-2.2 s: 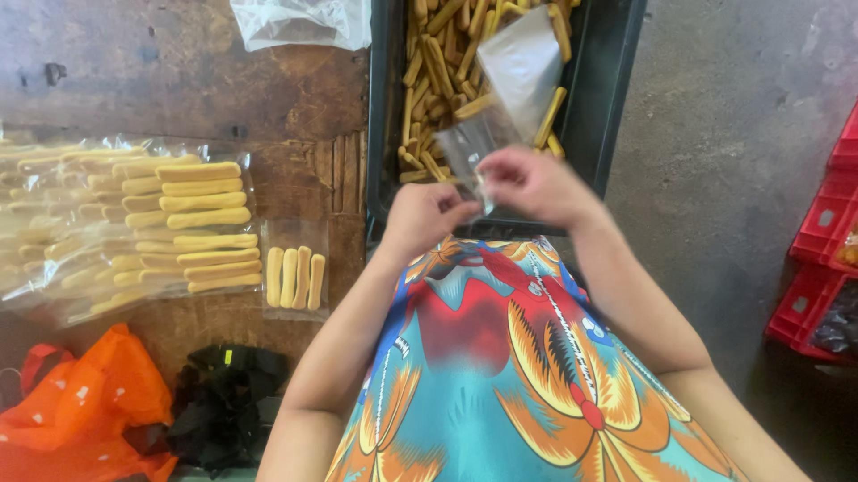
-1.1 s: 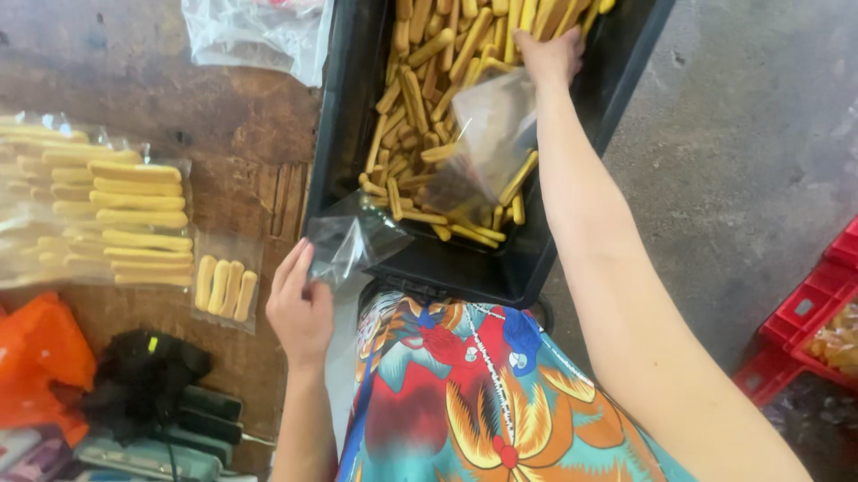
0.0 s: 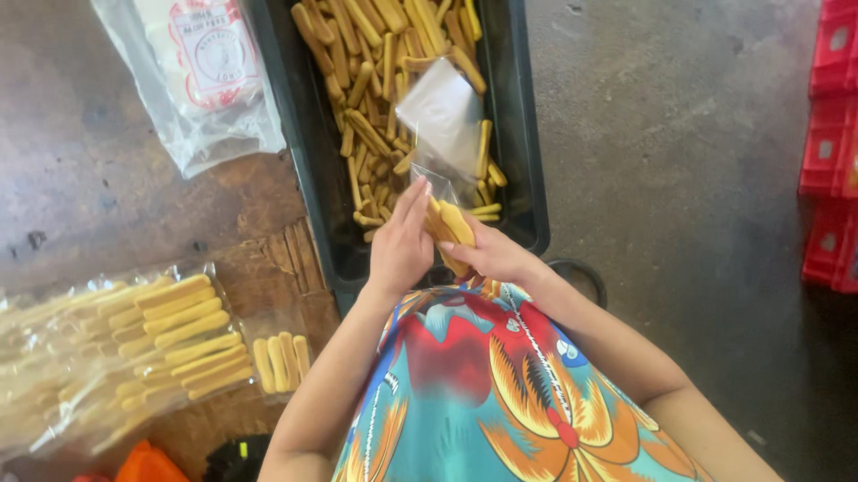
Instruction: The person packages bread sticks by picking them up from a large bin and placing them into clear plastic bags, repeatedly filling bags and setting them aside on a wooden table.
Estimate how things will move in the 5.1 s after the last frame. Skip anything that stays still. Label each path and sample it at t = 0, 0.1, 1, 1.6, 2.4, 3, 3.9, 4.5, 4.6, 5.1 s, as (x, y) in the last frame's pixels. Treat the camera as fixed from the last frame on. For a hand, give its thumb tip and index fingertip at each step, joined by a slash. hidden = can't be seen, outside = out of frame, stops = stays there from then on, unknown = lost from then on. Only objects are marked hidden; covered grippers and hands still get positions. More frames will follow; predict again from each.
clear plastic bag: (436, 194) (438, 199) (416, 224) (414, 228) (399, 213) (242, 284) (193, 290) (200, 288) stops
bunch of bread sticks: (452, 232) (453, 240) (414, 238) (414, 247) (404, 230) (253, 278) (199, 288) (205, 286) stops
left hand: (419, 230)/(424, 184) (428, 245)/(439, 203) (412, 261)/(379, 201) (422, 267)/(410, 248) (350, 240)/(350, 220) (187, 314)/(185, 317) (224, 281)/(180, 274) (236, 287)/(199, 275) (238, 295)/(196, 274) (330, 245)/(291, 207)
right hand: (443, 247)/(440, 212) (442, 251)/(442, 219) (442, 235)/(449, 246) (436, 299)/(414, 265) (407, 262)/(396, 246) (326, 270)/(321, 247) (342, 284)/(342, 266) (445, 139)/(454, 106) (430, 135)/(442, 111) (418, 186)/(421, 183)

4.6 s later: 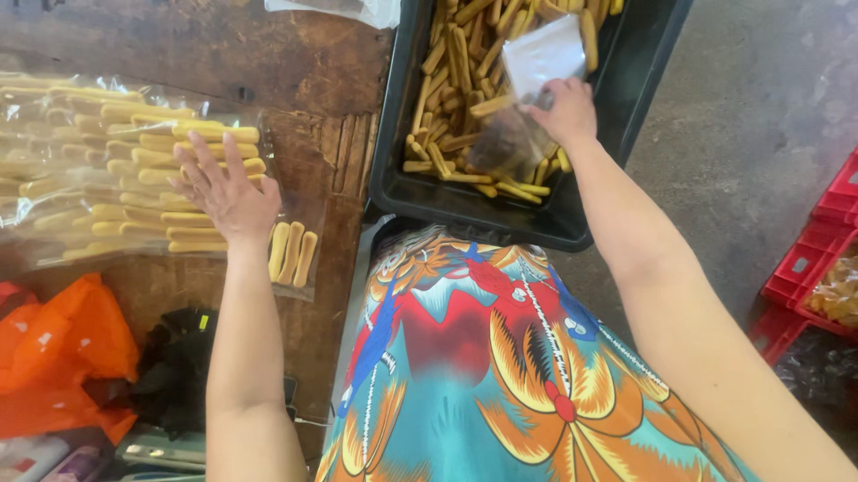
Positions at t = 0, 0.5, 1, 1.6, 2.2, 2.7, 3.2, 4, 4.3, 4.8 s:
clear plastic bag: hidden (476, 130) (511, 171) (526, 147) (473, 69) (428, 115) (456, 105) (571, 121) (541, 162) (519, 168)
bunch of bread sticks: hidden hidden hidden hidden outside outside outside (568, 158) (545, 162) (519, 170)
left hand: (263, 182)/(229, 140) (403, 179)/(392, 122) (457, 179)/(452, 181) (489, 170)/(471, 168) (406, 136)/(414, 102) (386, 192)/(376, 160) (410, 181)/(404, 153) (525, 196)/(566, 164) (490, 183)/(523, 128) (501, 180)/(487, 115)
right hand: (524, 112)/(546, 93) (497, 157)/(500, 156) (554, 152)/(551, 159) (508, 162)/(521, 177) outside outside outside (527, 190)/(528, 177) (537, 199)/(568, 151) (527, 174)/(547, 187)

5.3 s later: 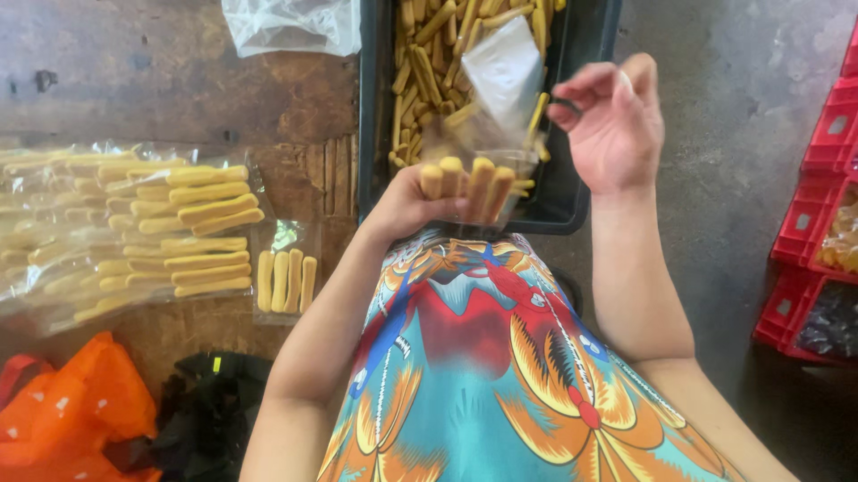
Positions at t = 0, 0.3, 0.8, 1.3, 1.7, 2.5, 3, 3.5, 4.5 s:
clear plastic bag: (472, 171) (420, 161) (307, 174) (296, 210) (284, 208) (291, 202) stops
bunch of bread sticks: (466, 187) (424, 180) (324, 170) (299, 197) (285, 197) (291, 192) stops
clear plastic bag: hidden hidden hidden hidden hidden (516, 111) (501, 121) (520, 171) (493, 160)
left hand: (465, 207)/(465, 191) (397, 176)/(397, 160) (285, 227)/(281, 232) (305, 248)/(310, 255) (268, 260)/(270, 279) (335, 174)/(309, 158) (492, 158)/(501, 113) (493, 180)/(488, 175) (477, 165)/(462, 165)
right hand: (617, 93)/(614, 94) (435, 188)/(422, 171) (312, 140)/(318, 120) (319, 240)/(293, 224) (329, 223)/(306, 198) (522, 117)/(528, 112) (502, 142)/(513, 141) (534, 150)/(535, 153) (502, 168)/(510, 179)

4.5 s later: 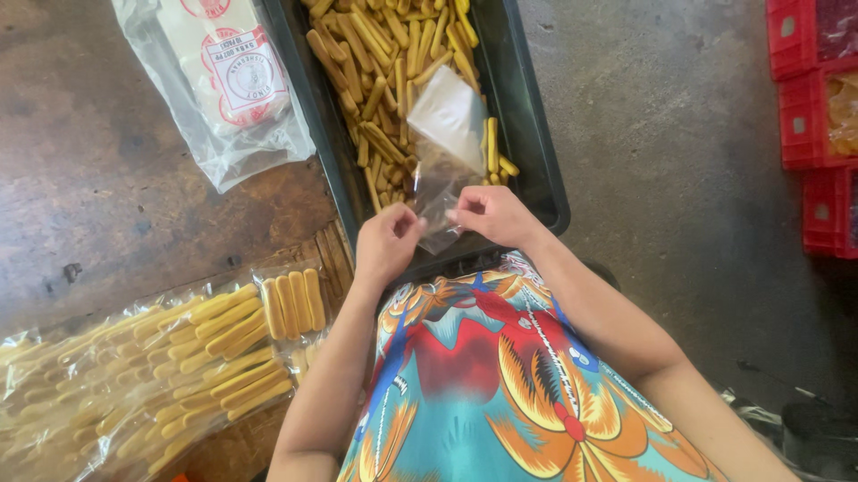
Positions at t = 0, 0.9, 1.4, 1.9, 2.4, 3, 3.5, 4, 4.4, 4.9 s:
clear plastic bag: (438, 214) (426, 213) (434, 200) (362, 234) (365, 234) (430, 172) (446, 208) (431, 183) (443, 206) (437, 204)
bunch of bread sticks: hidden hidden hidden (386, 11) (383, 9) (446, 200) (453, 216) (427, 183) (434, 234) (435, 231)
left hand: (427, 224)/(414, 229) (418, 237)/(429, 229) (417, 239)/(422, 205) (346, 263)/(335, 237) (352, 265)/(339, 240) (416, 205)/(403, 165) (439, 240)/(447, 193) (434, 203)/(393, 159) (452, 259)/(452, 225) (433, 232)/(422, 219)
right hand: (450, 218)/(462, 224) (457, 210)/(458, 195) (435, 254)/(436, 250) (372, 36)/(398, 4) (375, 34)/(378, 12) (452, 225)/(450, 194) (459, 218)/(460, 199) (444, 209)/(465, 209) (475, 186)/(498, 200) (441, 241)/(423, 229)

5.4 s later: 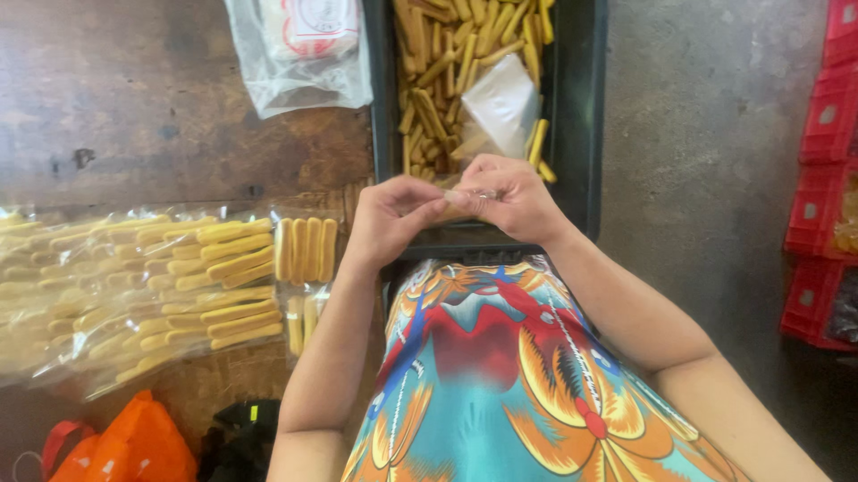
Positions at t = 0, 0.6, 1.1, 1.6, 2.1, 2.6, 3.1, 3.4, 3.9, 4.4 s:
clear plastic bag: (456, 204) (149, 135) outside outside stops
bunch of bread sticks: (454, 209) (164, 131) (52, 140) outside stops
clear plastic bag: hidden hidden hidden hidden hidden hidden (499, 146) (493, 146) (505, 148) (522, 206)
left hand: (442, 209)/(435, 190) (109, 139)/(99, 145) outside outside (90, 212)/(35, 200) (344, 254)/(295, 226) (444, 230)/(413, 193) (459, 226)/(441, 189) (501, 219)/(502, 167) (497, 223)/(489, 219)
right hand: (458, 201)/(456, 197) (487, 149)/(485, 163) (443, 190)/(445, 189) (467, 202)/(473, 197) (473, 201)/(484, 193) (512, 132)/(518, 105) (519, 148)/(531, 115) (515, 143)/(521, 142) (532, 186)/(541, 185) (561, 190)/(564, 188)

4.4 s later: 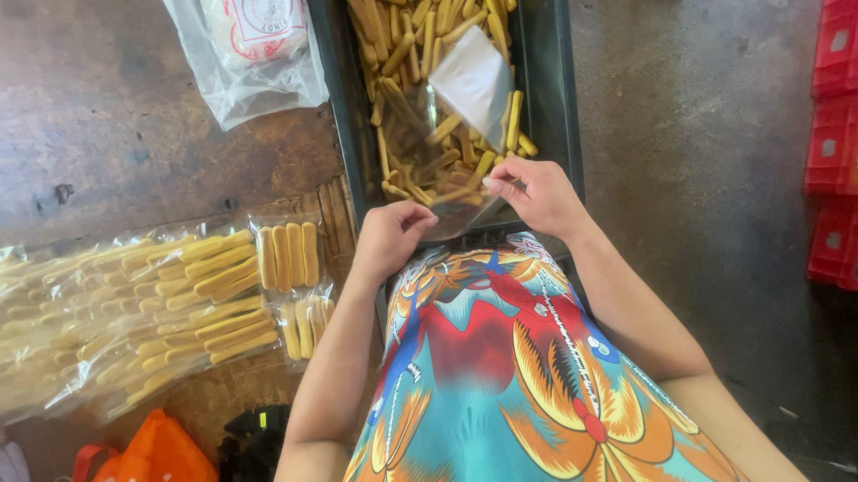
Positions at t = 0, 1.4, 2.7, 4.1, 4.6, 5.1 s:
clear plastic bag: (456, 201) (364, 199) (357, 177) (337, 169) (376, 163) (442, 190)
bunch of bread sticks: hidden hidden (404, 24) (421, 28) (449, 120) (472, 200)
left hand: (433, 220)/(428, 216) (350, 228)/(354, 205) (347, 200)/(344, 183) (331, 198)/(332, 185) (377, 188)/(373, 144) (460, 240)/(488, 198)
right hand: (488, 183)/(494, 180) (385, 19)/(393, 4) (399, 47)/(403, 31) (422, 54)/(438, 38) (449, 151)/(435, 122) (476, 213)/(476, 201)

